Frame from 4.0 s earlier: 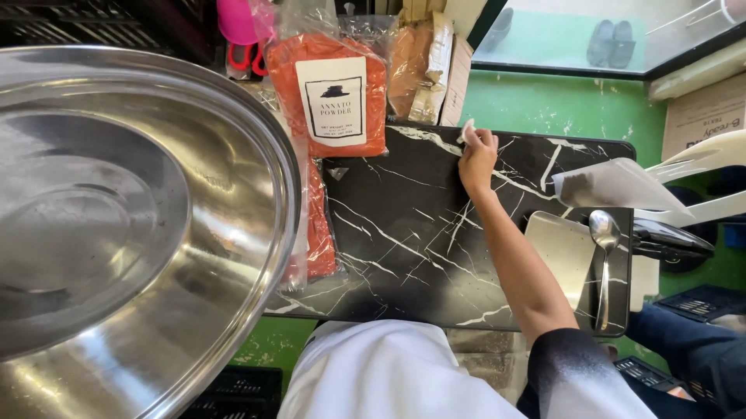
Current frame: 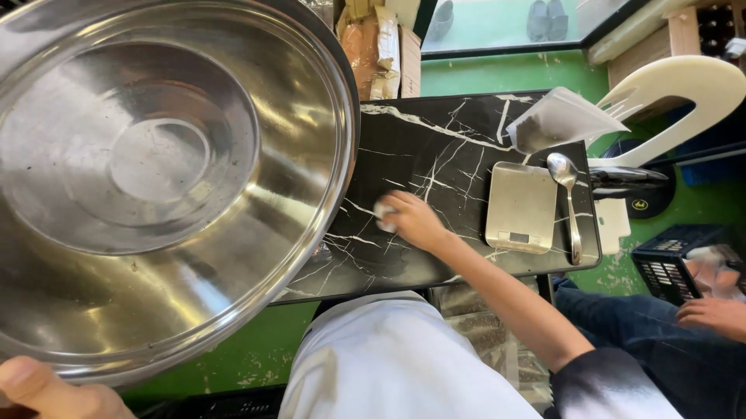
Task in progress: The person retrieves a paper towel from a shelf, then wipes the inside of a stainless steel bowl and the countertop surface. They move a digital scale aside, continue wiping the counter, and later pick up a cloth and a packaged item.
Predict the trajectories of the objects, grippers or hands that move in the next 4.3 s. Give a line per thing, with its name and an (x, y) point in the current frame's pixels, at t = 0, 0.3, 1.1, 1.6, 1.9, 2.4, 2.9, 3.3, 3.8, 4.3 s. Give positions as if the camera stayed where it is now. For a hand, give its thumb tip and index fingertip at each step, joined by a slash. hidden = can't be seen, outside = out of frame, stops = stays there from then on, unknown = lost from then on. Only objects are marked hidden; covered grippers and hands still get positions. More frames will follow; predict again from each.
large stainless steel bowl: hidden hidden (202, 181) (247, 169) (271, 173) (310, 176) (323, 172) (315, 170) stops
crumpled white paper towel: (384, 215) (390, 204) (422, 152) (464, 150) (440, 187) (448, 203) (455, 208) stops
metal spoon: (569, 198) (569, 198) (569, 198) (569, 198) (569, 198) (569, 198) (570, 196) (584, 189) (511, 196) (539, 198)
silver digital scale: (521, 207) (521, 207) (521, 207) (521, 207) (521, 207) (521, 207) (521, 207) (521, 207) (530, 207) (559, 208)
right hand: (385, 221)/(383, 227) (392, 212)/(385, 214) (434, 158)/(423, 156) (479, 160)/(468, 160) (455, 196)/(440, 185) (459, 206)/(448, 205) (549, 200)/(572, 190) (565, 209)/(569, 225) (489, 217)/(532, 213) (521, 220)/(561, 219)

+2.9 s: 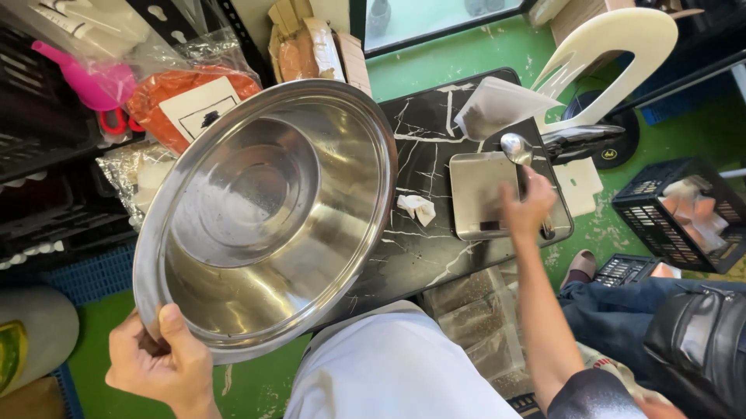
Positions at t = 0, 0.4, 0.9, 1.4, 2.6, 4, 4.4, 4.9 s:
large stainless steel bowl: (259, 214) (250, 214) (256, 210) (252, 209) (247, 218) (265, 203) (269, 200) (283, 197)
crumpled white paper towel: (416, 208) (416, 208) (416, 208) (416, 208) (416, 208) (430, 163) (428, 168) (454, 213)
metal spoon: (526, 170) (539, 159) (472, 182) (499, 178) (430, 133) (443, 133) stops
silver digital scale: (484, 194) (484, 194) (490, 190) (517, 186) stops
left hand: (168, 308)/(161, 317) (161, 310)/(154, 318) (163, 296)/(153, 307) (155, 294)/(148, 303) (155, 305)/(145, 310) (174, 290)/(163, 296) (174, 288)/(166, 292) (184, 266)/(171, 270)
right hand: (503, 181)/(524, 166) (522, 185)/(530, 200) (451, 208)/(492, 196) (483, 205)/(521, 195) (437, 148)/(436, 143) (436, 160)/(427, 161) (444, 174)/(426, 165) (468, 225)/(457, 210)

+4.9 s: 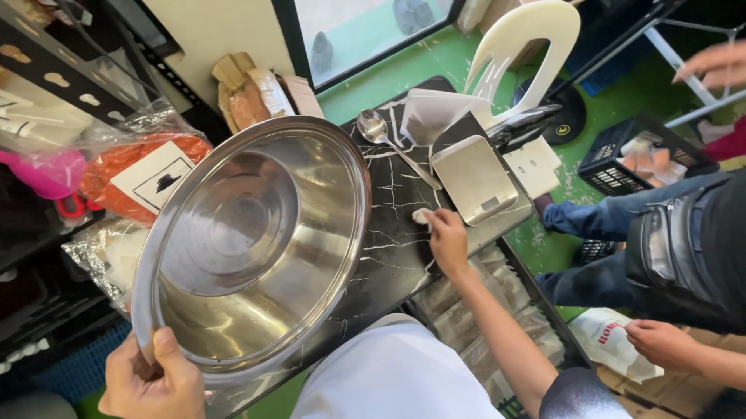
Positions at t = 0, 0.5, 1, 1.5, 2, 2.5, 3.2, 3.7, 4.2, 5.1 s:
large stainless steel bowl: (247, 240) (252, 246) (222, 229) (172, 245) (189, 242) (210, 255) (222, 253) (239, 247) (305, 209) (339, 190)
crumpled white paper towel: (422, 216) (418, 221) (397, 231) (342, 262) (323, 292) (404, 248) (403, 248) (369, 248) hidden hidden
left hand: (160, 327)/(151, 334) (163, 346)/(157, 348) (133, 371)/(127, 381) (97, 406)/(96, 416) (108, 396)/(101, 406) (126, 396)/(119, 407) (146, 391)/(141, 398) (176, 369)/(175, 371) (224, 289)/(231, 295) (258, 244)/(261, 250)
right hand: (438, 225)/(424, 214) (432, 228)/(422, 214) (414, 231)/(393, 228) (353, 258)/(339, 272) (333, 297)/(331, 306) (414, 245)/(407, 256) (422, 241)/(401, 255) (383, 242)/(368, 258) (428, 223)/(420, 219) (426, 259)/(418, 242)

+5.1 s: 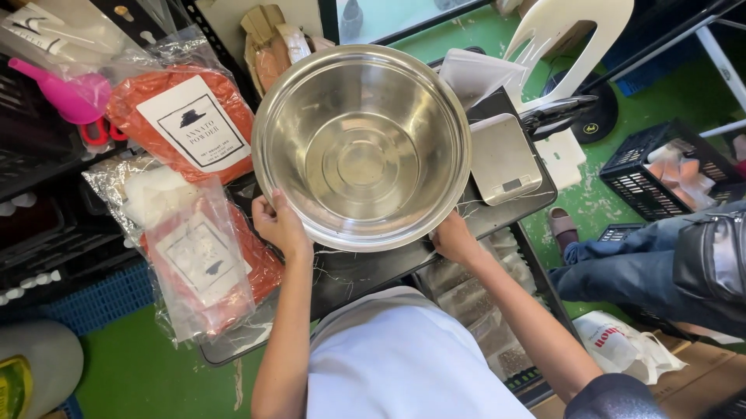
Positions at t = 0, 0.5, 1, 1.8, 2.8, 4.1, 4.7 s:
crumpled white paper towel: hidden hidden hidden (438, 234) (433, 241) (444, 231) (461, 243)
left hand: (275, 194)/(278, 200) (281, 204)/(283, 210) (288, 207)/(285, 216) (409, 268)/(412, 265) (422, 246)/(425, 237) (441, 232)/(443, 217) (456, 252)/(465, 237)
right hand: (438, 234)/(432, 217) (441, 241)/(437, 232) (438, 234)/(432, 231) (447, 231)/(437, 220) (438, 237)/(431, 232) (457, 236)/(459, 225) (455, 242)/(457, 234)

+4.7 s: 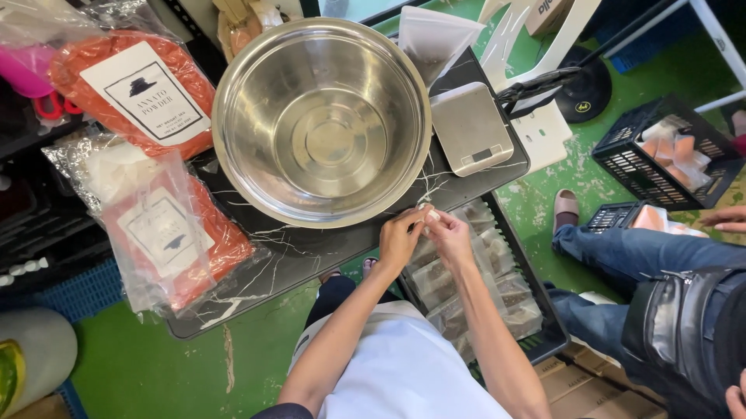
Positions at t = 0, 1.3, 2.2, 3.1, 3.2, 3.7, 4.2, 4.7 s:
crumpled white paper towel: (429, 214) (493, 167) (405, 206) (425, 194) (402, 211) (377, 229) (348, 249) (357, 237)
left hand: (423, 223)/(431, 207) (387, 215)/(394, 218) (374, 236)/(397, 234) (366, 235)/(380, 229) (362, 232)/(379, 227) (359, 233)/(381, 228) (355, 237)/(371, 231) (351, 239)/(369, 235)
right hand: (423, 214)/(426, 206) (489, 171)/(489, 162) (410, 217)/(401, 207) (434, 207)/(420, 193) (414, 234)/(397, 215) (409, 204)/(397, 195) (359, 259)/(343, 251) (369, 248)/(357, 240)

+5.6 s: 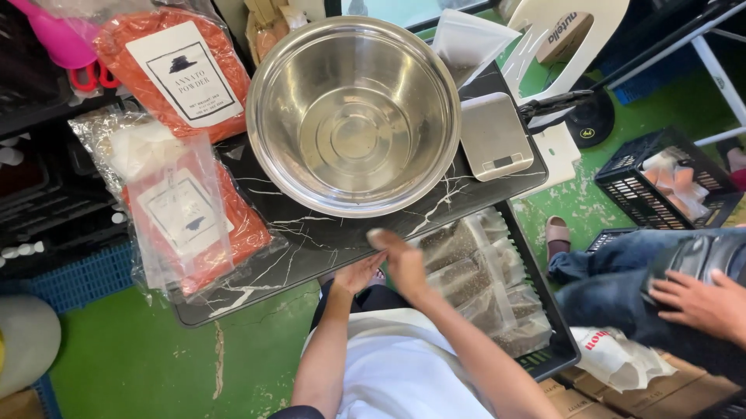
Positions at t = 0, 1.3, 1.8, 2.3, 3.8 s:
crumpled white paper towel: (375, 236) (380, 288) (422, 320) (418, 320) hidden
left hand: (357, 248)/(378, 248) (384, 281)/(409, 286) (432, 317)/(434, 322) (431, 310)/(421, 321) outside
right hand: (387, 246)/(373, 238) (377, 304)/(375, 293) (413, 355)/(418, 328) (454, 358)/(450, 355) outside

